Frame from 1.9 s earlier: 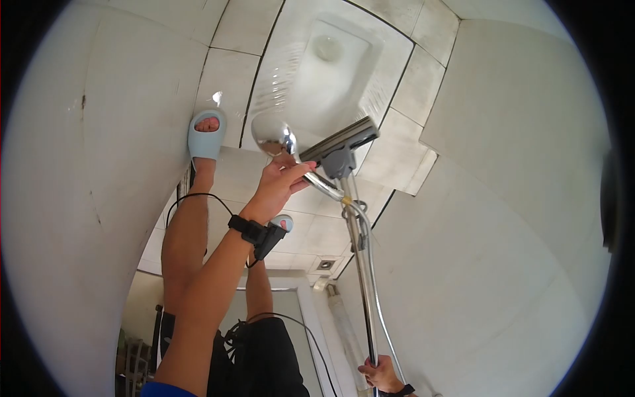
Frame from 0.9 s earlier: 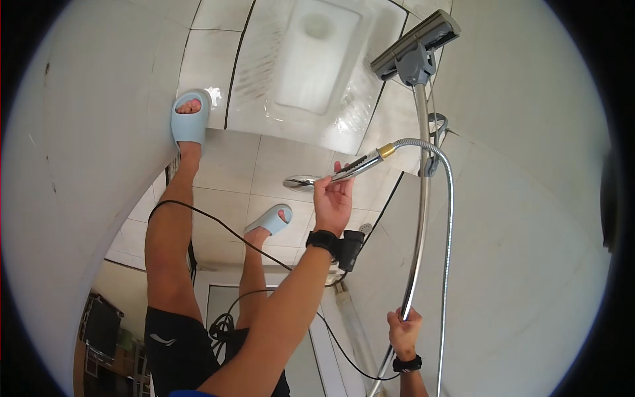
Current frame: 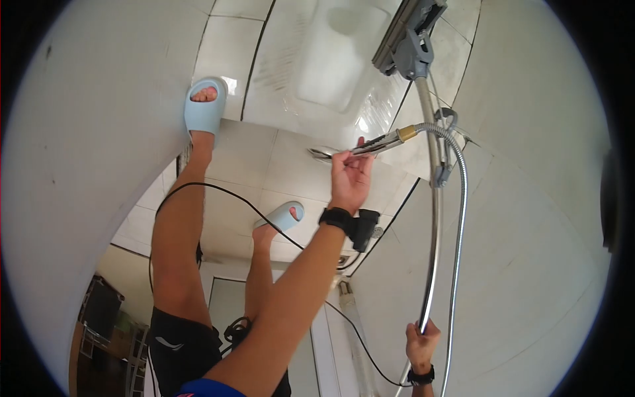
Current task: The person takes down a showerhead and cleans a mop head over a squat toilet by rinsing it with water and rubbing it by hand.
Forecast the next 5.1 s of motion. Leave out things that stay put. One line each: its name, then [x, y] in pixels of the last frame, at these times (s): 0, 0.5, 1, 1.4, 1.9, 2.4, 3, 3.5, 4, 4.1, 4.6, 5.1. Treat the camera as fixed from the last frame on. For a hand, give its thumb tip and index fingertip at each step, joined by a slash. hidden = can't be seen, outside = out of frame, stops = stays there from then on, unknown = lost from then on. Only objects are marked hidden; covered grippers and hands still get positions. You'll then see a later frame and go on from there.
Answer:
chrome handheld showerhead: [359, 151] [319, 148] [369, 151] [386, 109] [365, 91] [375, 98] [414, 106] [413, 91] [400, 96] [400, 96] [396, 100] [325, 152]
gray sponge mop with metal handle: [436, 149] [373, 172] [336, 178] [327, 180] [323, 177] [321, 177] [335, 183] [344, 189] [347, 188] [347, 189] [348, 190] [351, 186]
left hand: [346, 151]/[351, 149] [332, 150]/[325, 147] [380, 163]/[369, 152] [400, 104]/[386, 107] [381, 84]/[366, 85] [389, 93]/[377, 93] [431, 99]/[419, 101] [431, 85]/[418, 88] [414, 95]/[402, 95] [414, 95]/[402, 95] [409, 97]/[394, 95] [332, 165]/[323, 155]
right hand: [413, 324]/[416, 330] [341, 306]/[343, 309] [312, 286]/[315, 287] [308, 288]/[313, 289] [308, 289]/[313, 289] [305, 291]/[310, 291] [300, 295]/[302, 298] [297, 298]/[301, 304] [297, 297]/[302, 304] [297, 298]/[302, 304] [301, 294]/[306, 304] [304, 286]/[305, 298]

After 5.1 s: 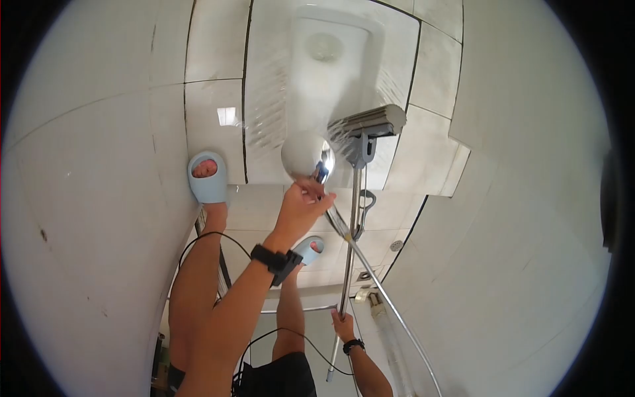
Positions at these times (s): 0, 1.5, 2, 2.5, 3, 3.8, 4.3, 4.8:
chrome handheld showerhead: [321, 189] [322, 107] [346, 99] [380, 91] [391, 83] [394, 104] [402, 117] [403, 123]
gray sponge mop with metal handle: [357, 210] [309, 216] [303, 213] [301, 209] [300, 217] [297, 208] [293, 206] [293, 204]
left hand: [330, 199]/[320, 191] [327, 95]/[323, 107] [352, 83]/[346, 91] [387, 74]/[379, 81] [401, 66]/[386, 69] [403, 86]/[392, 87] [409, 100]/[402, 107] [416, 106]/[402, 109]
right hand: [332, 311]/[335, 322] [315, 319]/[315, 323] [301, 320]/[304, 328] [305, 314]/[310, 323] [311, 323]/[314, 329] [305, 325]/[308, 329] stops

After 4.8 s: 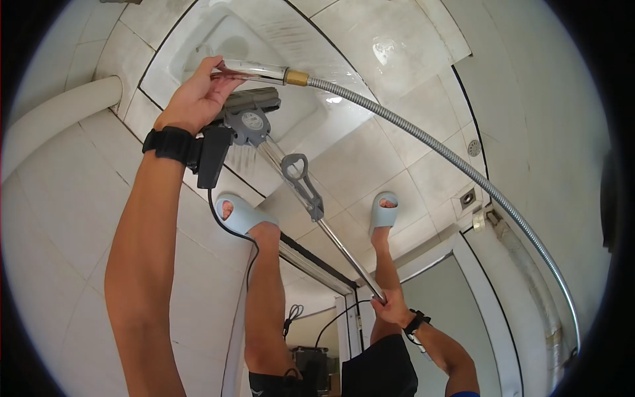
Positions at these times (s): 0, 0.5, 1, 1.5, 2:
chrome handheld showerhead: [240, 70] [189, 62] [204, 86] [206, 101] [187, 123]
gray sponge mop with metal handle: [301, 188] [341, 170] [349, 170] [340, 167] [359, 158]
left hand: [218, 56]/[225, 65] [172, 52]/[192, 52] [189, 76]/[205, 77] [192, 91]/[208, 92] [178, 118]/[192, 116]
right hand: [372, 302]/[380, 304] [387, 299]/[401, 303] [387, 295]/[399, 299] [389, 304]/[397, 309] [395, 323]/[403, 328]

